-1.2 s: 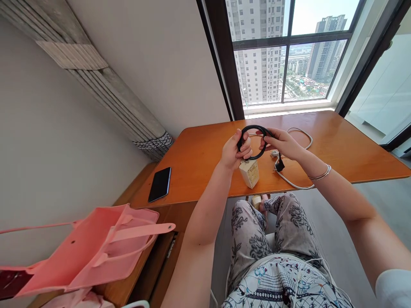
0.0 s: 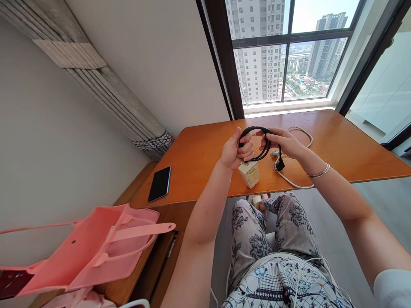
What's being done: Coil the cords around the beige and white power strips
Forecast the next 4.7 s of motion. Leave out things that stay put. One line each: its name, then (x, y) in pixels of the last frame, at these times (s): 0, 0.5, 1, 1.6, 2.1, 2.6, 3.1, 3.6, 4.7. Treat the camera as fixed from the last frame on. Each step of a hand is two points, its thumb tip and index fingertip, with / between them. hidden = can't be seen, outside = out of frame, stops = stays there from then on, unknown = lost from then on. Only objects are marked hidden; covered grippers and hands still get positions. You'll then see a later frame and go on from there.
left hand: (240, 124)/(240, 142) (243, 125)/(241, 144) (226, 125)/(233, 141) (237, 124)/(240, 138) (255, 134)/(257, 137) (252, 125)/(256, 146) (247, 125)/(250, 144) (254, 126)/(253, 121) (266, 133)/(266, 131)
right hand: (264, 137)/(257, 136) (269, 129)/(263, 140) (274, 155)/(270, 146) (260, 167)/(250, 163) (250, 161)/(255, 150) (253, 139)/(258, 138) (269, 128)/(270, 143) (274, 128)/(274, 143) (274, 125)/(273, 129)

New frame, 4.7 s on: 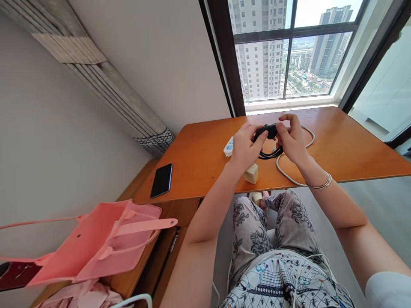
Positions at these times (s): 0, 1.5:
right hand: (276, 122)/(275, 125) (269, 130)/(269, 133)

